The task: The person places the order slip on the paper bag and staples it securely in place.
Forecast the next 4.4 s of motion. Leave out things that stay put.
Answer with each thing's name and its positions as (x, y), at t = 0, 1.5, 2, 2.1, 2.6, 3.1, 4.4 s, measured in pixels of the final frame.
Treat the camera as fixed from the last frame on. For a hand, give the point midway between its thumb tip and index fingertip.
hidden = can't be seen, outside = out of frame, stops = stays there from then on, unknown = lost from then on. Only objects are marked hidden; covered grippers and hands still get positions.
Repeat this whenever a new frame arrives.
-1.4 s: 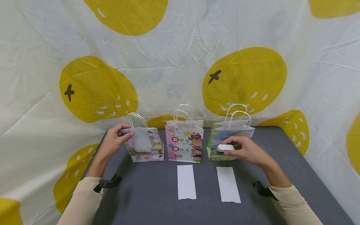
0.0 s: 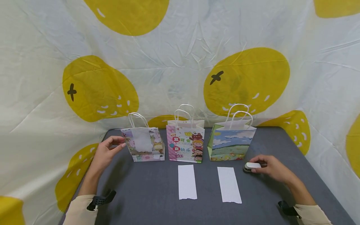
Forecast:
left hand: (127, 142) (153, 156) (161, 157) (163, 158) (170, 161) (177, 164) (185, 167)
right hand: (255, 168) (239, 158) (223, 149) (220, 147) (209, 136) (201, 125) (193, 125)

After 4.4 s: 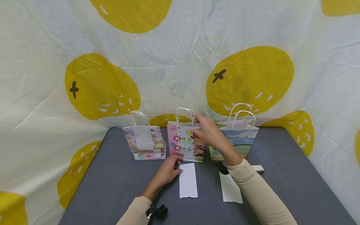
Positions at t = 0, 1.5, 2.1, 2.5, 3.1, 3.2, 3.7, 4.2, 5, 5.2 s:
white paper order slip: (188, 180) (186, 143) (184, 139) stops
left hand: (186, 167) (182, 136) (181, 130) (180, 124) (185, 130) stops
right hand: (194, 124) (191, 131) (192, 130) (192, 130) (192, 130) (192, 130) (192, 130) (193, 130) (200, 127) (204, 128)

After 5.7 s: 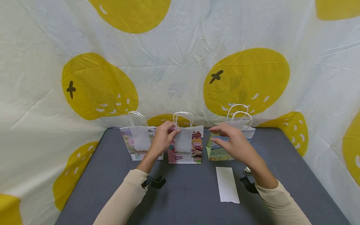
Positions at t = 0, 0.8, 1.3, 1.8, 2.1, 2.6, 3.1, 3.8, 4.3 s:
right hand: (214, 137) (233, 153) (244, 160) (250, 167) (252, 171) (254, 172) (256, 173) (254, 172) (251, 167)

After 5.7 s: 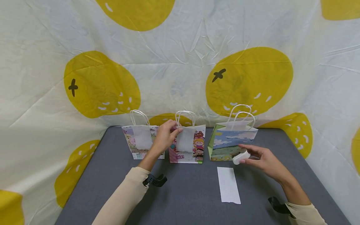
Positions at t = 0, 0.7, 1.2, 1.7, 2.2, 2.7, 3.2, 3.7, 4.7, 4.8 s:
small white stapler: (241, 157) (235, 150) (228, 145) (223, 137) (214, 127) (208, 118) (203, 115) (196, 113) (186, 123) (186, 123)
right hand: (244, 154) (237, 147) (232, 141) (227, 134) (218, 123) (211, 115) (206, 110) (199, 110) (187, 120) (187, 120)

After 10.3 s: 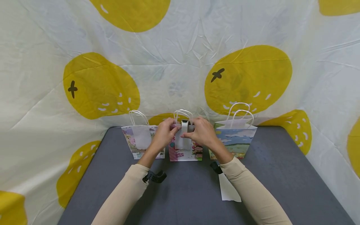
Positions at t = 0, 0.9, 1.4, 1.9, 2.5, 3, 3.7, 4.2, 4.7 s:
small white stapler: (184, 128) (185, 127) (184, 126) (187, 123) (193, 117) (203, 118) (217, 131) (230, 145) (243, 159)
right hand: (188, 131) (188, 132) (185, 124) (184, 120) (193, 120) (205, 119) (217, 134) (231, 148) (243, 161)

